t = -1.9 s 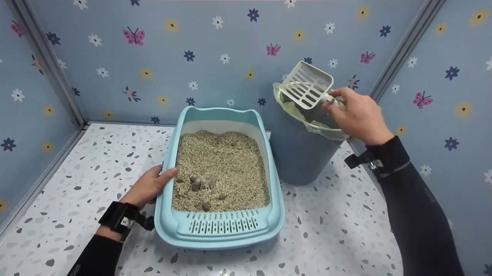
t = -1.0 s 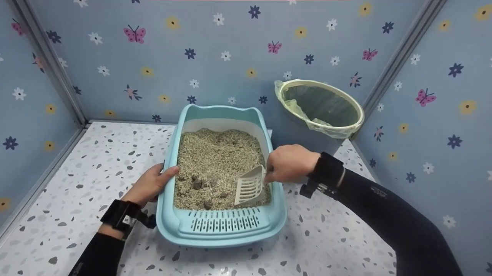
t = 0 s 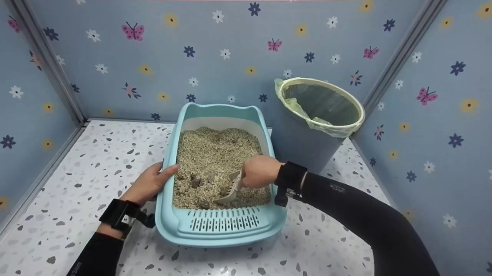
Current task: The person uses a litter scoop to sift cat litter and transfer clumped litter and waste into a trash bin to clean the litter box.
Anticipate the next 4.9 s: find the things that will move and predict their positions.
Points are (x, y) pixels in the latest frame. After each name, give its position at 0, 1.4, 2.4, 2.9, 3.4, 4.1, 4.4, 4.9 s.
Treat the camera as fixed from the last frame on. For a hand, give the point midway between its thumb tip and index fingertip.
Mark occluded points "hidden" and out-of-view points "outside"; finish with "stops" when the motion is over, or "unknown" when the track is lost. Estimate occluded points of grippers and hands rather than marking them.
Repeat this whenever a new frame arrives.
beige slotted litter scoop: (231, 189) (204, 181) (199, 178) (195, 174) (195, 171) (194, 170) (194, 174) (193, 170)
bunch of gray-brown litter clumps: (201, 182) (189, 178) (188, 176) (187, 172) stops
right hand: (238, 182) (210, 176) (212, 175) (209, 170) (210, 167) stops

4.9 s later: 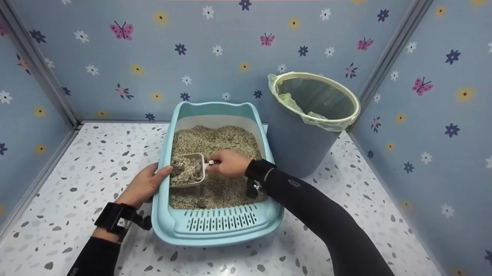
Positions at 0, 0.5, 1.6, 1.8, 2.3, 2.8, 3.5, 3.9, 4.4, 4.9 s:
beige slotted litter scoop: (189, 169) (189, 167) (209, 143) (218, 143) (245, 147) (249, 152) (247, 152) (234, 155) (232, 160) (232, 160)
bunch of gray-brown litter clumps: (183, 169) (184, 166) (202, 138) (211, 137) (238, 142) (243, 148) (241, 148) (230, 151) (230, 156) (229, 157)
right hand: (207, 165) (206, 164) (228, 152) (236, 153) (262, 156) (268, 161) (263, 158) (256, 159) (253, 162) (254, 162)

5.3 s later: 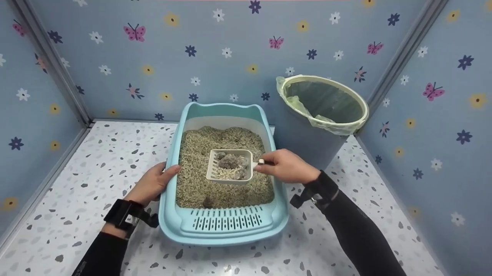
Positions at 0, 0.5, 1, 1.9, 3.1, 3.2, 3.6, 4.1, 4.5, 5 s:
beige slotted litter scoop: (233, 166) (231, 165) (230, 169) (245, 165) (228, 170) (227, 174) (239, 170) (243, 171) (233, 173) (242, 154)
bunch of gray-brown litter clumps: (231, 163) (230, 163) (228, 168) (243, 164) (225, 169) (224, 173) (237, 170) (241, 170) (230, 172) (240, 153)
right hand: (257, 167) (257, 166) (254, 169) (262, 168) (253, 170) (252, 171) (261, 170) (265, 170) (256, 170) (264, 156)

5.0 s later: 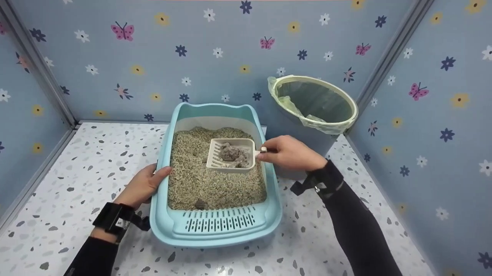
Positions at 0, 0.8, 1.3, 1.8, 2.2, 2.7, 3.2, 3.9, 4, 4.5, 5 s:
beige slotted litter scoop: (234, 155) (291, 89) (307, 92) (311, 94) (311, 92) (312, 87) (274, 94) (230, 146) (225, 145) (202, 142) (196, 151)
bunch of gray-brown litter clumps: (232, 154) (290, 88) (306, 94) (305, 103) hidden hidden hidden hidden hidden hidden hidden
right hand: (256, 156) (310, 102) (317, 106) (323, 105) (332, 103) (334, 96) (297, 103) (248, 139) (242, 138) (218, 136) (211, 145)

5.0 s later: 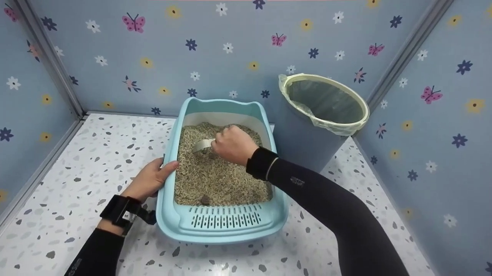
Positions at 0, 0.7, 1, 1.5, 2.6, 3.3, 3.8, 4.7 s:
beige slotted litter scoop: (204, 147) (227, 176) (241, 155) (225, 146) (225, 163) stops
light blue litter box: (222, 170) (222, 170) (222, 170) (222, 170) (222, 170) (223, 171) (209, 170) (202, 171)
left hand: (172, 158) (172, 158) (173, 159) (173, 157) (172, 163) (173, 183) (150, 171) (130, 171)
right hand: (219, 141) (243, 161) (256, 145) (238, 151) (257, 149) (269, 160) (263, 176) (259, 172)

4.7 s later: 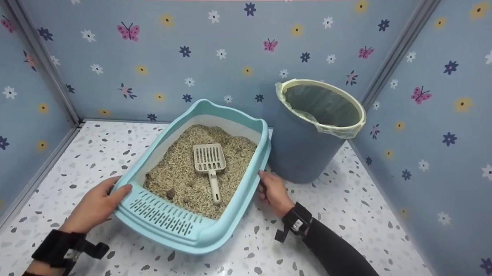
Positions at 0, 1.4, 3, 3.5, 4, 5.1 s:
left hand: (125, 177) (123, 183) (109, 169) (103, 187) (106, 170) (114, 166)
right hand: (254, 174) (267, 163) (267, 184) (261, 158) (263, 174) (268, 174)

